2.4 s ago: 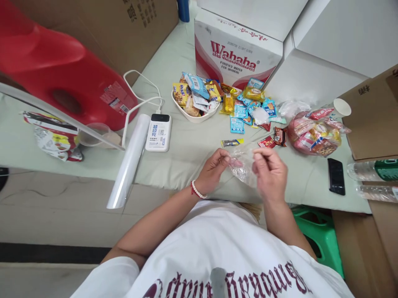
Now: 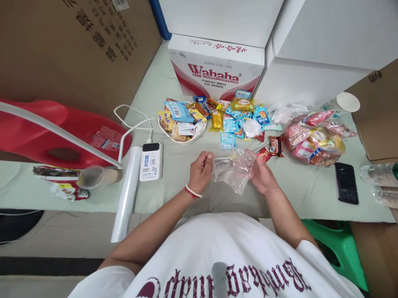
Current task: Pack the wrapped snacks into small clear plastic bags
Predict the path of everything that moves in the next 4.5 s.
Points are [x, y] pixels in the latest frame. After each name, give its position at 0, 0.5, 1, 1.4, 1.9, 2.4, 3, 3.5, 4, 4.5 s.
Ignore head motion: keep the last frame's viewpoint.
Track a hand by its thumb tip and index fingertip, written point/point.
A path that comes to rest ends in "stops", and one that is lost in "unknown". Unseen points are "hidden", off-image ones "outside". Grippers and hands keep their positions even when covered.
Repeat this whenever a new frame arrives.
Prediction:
clear plastic wrap sheet: [234, 170] [233, 168] [230, 176] [233, 170] [234, 167] [228, 169] [217, 173] [222, 171] [226, 177] [222, 182]
left hand: [213, 154]/[214, 161] [217, 154]/[217, 158] [232, 162]/[230, 162] [226, 161]/[225, 166] [223, 163]/[222, 169] [195, 151]/[191, 159] [195, 162]/[192, 167] [198, 177]/[201, 163] [192, 200]/[200, 201] [200, 196]/[202, 185]
right hand: [257, 155]/[246, 152] [246, 156]/[247, 147] [229, 160]/[230, 162] [232, 160]/[233, 161] [238, 162]/[239, 163] [268, 165]/[269, 166] [232, 170]/[228, 159] [247, 177]/[239, 177] [265, 189]/[254, 187] [216, 124]/[223, 117]

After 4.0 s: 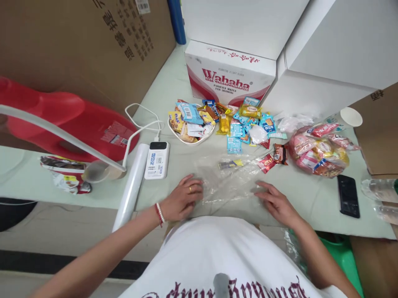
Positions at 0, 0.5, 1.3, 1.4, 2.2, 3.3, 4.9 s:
clear plastic wrap sheet: [229, 180] [224, 186] [224, 186] [224, 186] [222, 176] [233, 183] [324, 138]
yellow wrapped snack cake: [225, 124] [224, 123] [219, 188] [219, 188] [219, 188] [229, 185] [325, 139]
left hand: [196, 202]/[204, 203] [204, 198]/[206, 188] [184, 219]/[200, 208] [185, 220]/[200, 211] [202, 171]/[193, 156] [224, 183]/[226, 175] [202, 192]/[199, 183]
right hand: [270, 195]/[259, 193] [224, 128]/[230, 121] [244, 216]/[231, 202] [245, 222]/[233, 211] [226, 163]/[228, 151] [241, 184]/[241, 175] [341, 134]/[337, 135]

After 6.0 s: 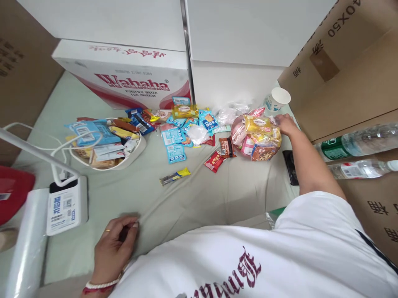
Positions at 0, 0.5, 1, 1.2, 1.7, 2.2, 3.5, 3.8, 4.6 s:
clear plastic wrap sheet: [197, 134] [197, 134] [197, 134] [197, 134] [197, 134] [195, 134] [171, 176] [179, 176] [167, 184]
pinkish-brown snack packet: [278, 121] [299, 108] [272, 123] [272, 125] hidden hidden hidden hidden hidden
left hand: [136, 224]/[136, 221] [135, 224]/[139, 220] [138, 217]/[139, 213] [166, 187]/[168, 186] [234, 142]/[233, 137] [143, 221]/[152, 220] [148, 185]/[154, 179] [165, 180]/[172, 183] [124, 183]/[133, 185]
right hand: [269, 124]/[274, 119] [298, 109]/[298, 100] [267, 117]/[270, 118] [272, 107]/[270, 107] [249, 131]/[249, 117] [198, 135]/[198, 134] [183, 173]/[186, 173] [177, 174]/[180, 174] [185, 186]/[188, 183]

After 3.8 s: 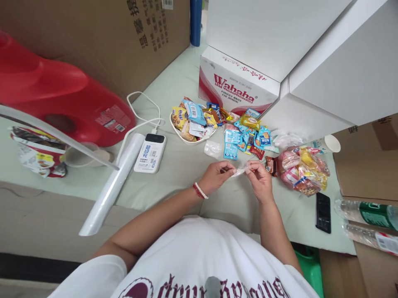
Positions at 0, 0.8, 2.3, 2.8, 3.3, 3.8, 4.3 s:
clear plastic wrap sheet: [240, 171] [228, 173] [220, 177] [222, 175] [223, 177] [217, 177] [221, 189]
left hand: [238, 171]/[235, 175] [213, 159]/[208, 162] [212, 154]/[209, 160] [217, 170]/[211, 173] [216, 171]/[209, 176] [208, 167]/[205, 167] [211, 170]/[212, 177]
right hand: [246, 170]/[246, 171] [245, 182]/[245, 181] [229, 174]/[230, 162] [228, 169]/[228, 168] [238, 171]/[238, 173] [226, 179]/[228, 175] [248, 179]/[247, 181]

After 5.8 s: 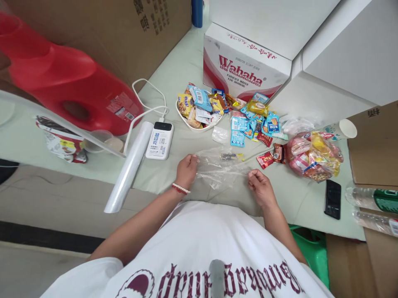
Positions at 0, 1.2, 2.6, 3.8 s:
clear plastic wrap sheet: [221, 171] [228, 182] [216, 182] [221, 174]
yellow wrapped snack cake: [257, 108] [257, 108] [224, 171] [220, 177]
left hand: [198, 154]/[198, 163] [205, 192]/[204, 167] [206, 196]/[201, 165] [197, 170]/[192, 178]
right hand: [249, 173]/[249, 178] [262, 173]/[262, 174] [228, 177]/[225, 165] [245, 177]/[244, 179]

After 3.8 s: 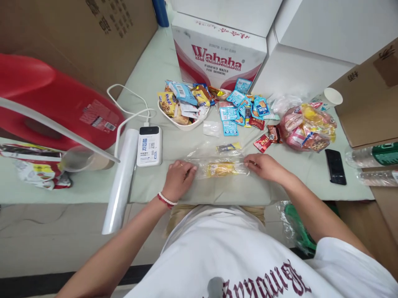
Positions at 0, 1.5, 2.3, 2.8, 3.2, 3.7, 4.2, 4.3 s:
clear plastic wrap sheet: [221, 166] [212, 172] [227, 173] [217, 164] [313, 139] [304, 121] stops
yellow wrapped snack cake: [221, 169] [217, 172] [223, 174] [217, 165] [312, 139] [302, 121] stops
left hand: [195, 167]/[192, 176] [199, 165]/[200, 165] [220, 186]/[228, 171] [216, 173]/[211, 164] [211, 173]/[205, 168] [212, 177]/[206, 177] [208, 180]/[206, 180] [208, 181]/[207, 180]
right hand: [246, 163]/[245, 166] [226, 183]/[211, 179] [239, 172]/[234, 171] [213, 182]/[213, 168] [317, 147]/[343, 129] [314, 123]/[307, 114] [312, 130]/[308, 121] [310, 130]/[310, 118]

